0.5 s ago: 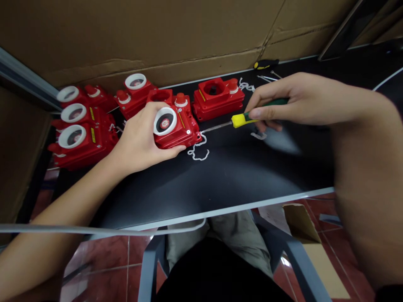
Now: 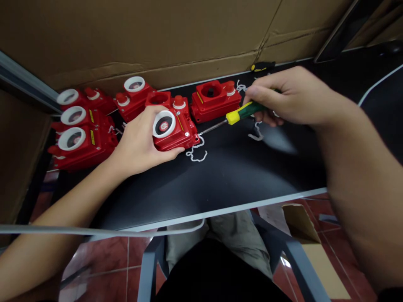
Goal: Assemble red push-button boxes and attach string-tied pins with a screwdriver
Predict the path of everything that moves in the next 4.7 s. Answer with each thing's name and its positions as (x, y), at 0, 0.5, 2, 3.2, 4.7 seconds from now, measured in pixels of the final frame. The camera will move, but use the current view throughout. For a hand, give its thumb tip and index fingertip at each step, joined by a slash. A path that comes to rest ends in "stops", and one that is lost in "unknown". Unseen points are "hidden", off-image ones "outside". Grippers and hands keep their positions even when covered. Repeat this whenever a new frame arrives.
red push-button box with white ring: (174, 128) (173, 129) (172, 127) (171, 128) (136, 146)
green and yellow screwdriver: (241, 113) (241, 112) (244, 105) (243, 108) (212, 133)
white string: (196, 153) (196, 153) (196, 153) (196, 153) (200, 164)
left hand: (183, 150)/(171, 117) (182, 150)/(172, 115) (181, 149)/(170, 112) (180, 147)/(164, 112) (195, 163)/(203, 165)
right hand: (239, 98)/(250, 111) (241, 95)/(252, 108) (247, 114)/(250, 98) (239, 111)/(249, 110) (283, 103)/(280, 106)

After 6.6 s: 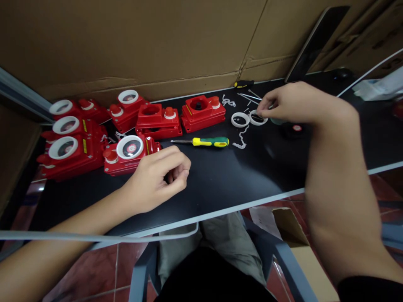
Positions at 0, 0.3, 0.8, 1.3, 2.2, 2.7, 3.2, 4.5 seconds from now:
white string: (188, 171) hidden hidden hidden (177, 144) (176, 147) (176, 158) (185, 164)
metal T-shaped pin: (255, 94) (256, 95) (292, 53) (193, 136) (192, 143) (193, 147) (190, 157) (190, 175)
left hand: (183, 168)/(185, 179) (188, 169)/(190, 175) (188, 164)/(188, 171) (179, 147)/(180, 152) (183, 145)/(179, 150) (187, 150)/(179, 154) (173, 157)/(172, 166) (184, 151)/(186, 145)
right hand: (260, 116)/(260, 118) (264, 98)/(260, 97) (277, 69)/(273, 69) (209, 141)/(200, 147) (208, 145)/(196, 152) (206, 148)/(197, 151) (206, 155)/(200, 159) (183, 166)/(193, 152)

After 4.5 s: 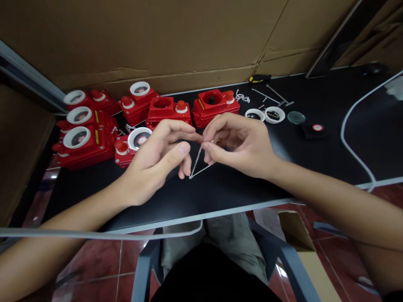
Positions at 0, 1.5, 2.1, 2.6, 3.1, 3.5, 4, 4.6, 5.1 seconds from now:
white string: (197, 159) (195, 153) (205, 148) (195, 147) (195, 154) (194, 156) (200, 145) (202, 143) (195, 156)
metal T-shaped pin: (203, 170) (203, 155) stops
left hand: (199, 146)/(199, 139) (200, 156)/(203, 159) (198, 160)/(199, 165) (198, 153)/(202, 157) (199, 160)/(194, 168) (194, 158)/(192, 167) (191, 152)/(196, 154) (190, 154)/(191, 160) (193, 153)/(196, 159)
right hand: (196, 161)/(206, 147) (205, 149)/(198, 146) (209, 148)/(219, 141) (204, 150)/(213, 151) (203, 159)/(191, 158) (204, 156)/(199, 162) (214, 142)/(210, 143) (216, 131)/(215, 133) (199, 168)/(203, 177)

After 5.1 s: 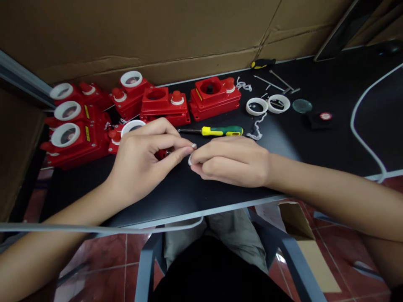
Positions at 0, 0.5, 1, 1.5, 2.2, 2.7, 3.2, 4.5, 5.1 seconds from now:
red push-button box with white ring: (125, 135) (125, 135) (125, 135) (125, 135) (125, 135) (125, 135) (125, 135) (125, 135) (134, 141)
white string: (192, 152) (194, 151) (191, 143) (191, 146) (192, 148) (192, 150) (193, 150) (194, 146) (182, 148)
left hand: (189, 148)/(193, 154) (193, 153)/(194, 156) (192, 145)/(191, 151) (195, 147)/(191, 153) (193, 148)/(196, 147) (190, 148)/(191, 153) (196, 158)/(194, 151) (179, 152)/(191, 141) (140, 144)/(143, 122)
right hand: (197, 164)/(201, 173) (189, 157)/(198, 146) (194, 154)/(190, 149) (194, 156)/(195, 155) (186, 153)/(201, 157) (187, 155)/(190, 154) (194, 151)/(199, 159) (203, 145)/(215, 146) (200, 157)/(197, 153)

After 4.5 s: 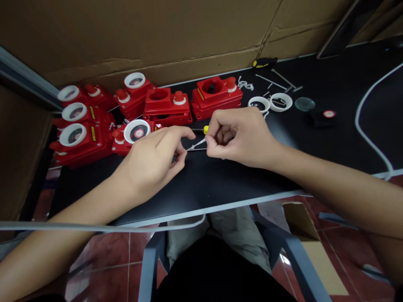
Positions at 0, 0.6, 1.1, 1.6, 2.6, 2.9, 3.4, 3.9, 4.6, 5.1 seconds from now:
red push-button box with white ring: (133, 137) (140, 140) (137, 154) (118, 169) (103, 168) stops
white string: (196, 145) (185, 147) (187, 162) (194, 166) (133, 182) stops
metal T-shaped pin: (200, 149) (200, 149) (200, 167) (214, 173) (137, 179) stops
left hand: (182, 151)/(193, 139) (144, 143)/(147, 122) (125, 159)/(137, 140) (106, 176)/(118, 160) (124, 197)/(125, 195) (126, 196)/(125, 195) (126, 193)/(125, 193) (125, 192)/(125, 193) (125, 192)/(124, 192) (123, 190)/(122, 190)
right hand: (206, 143)/(217, 144) (202, 156)/(199, 152) (212, 176)/(222, 169) (228, 176)/(236, 176) (329, 20)/outside (317, 32)/(352, 12) unknown

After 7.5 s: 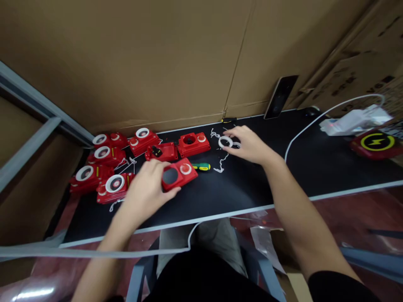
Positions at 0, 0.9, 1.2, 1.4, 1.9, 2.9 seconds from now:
red box cover with round hole: (178, 174) (189, 196) stops
white plastic ring: (225, 142) (191, 191) stops
left hand: (172, 184)/(168, 165) (190, 205)/(183, 187) stops
right hand: (223, 147)/(221, 137) (190, 200)/(183, 195) (189, 200)/(182, 193) (190, 199)/(182, 193) (188, 201)/(185, 190) (184, 201)/(188, 190)

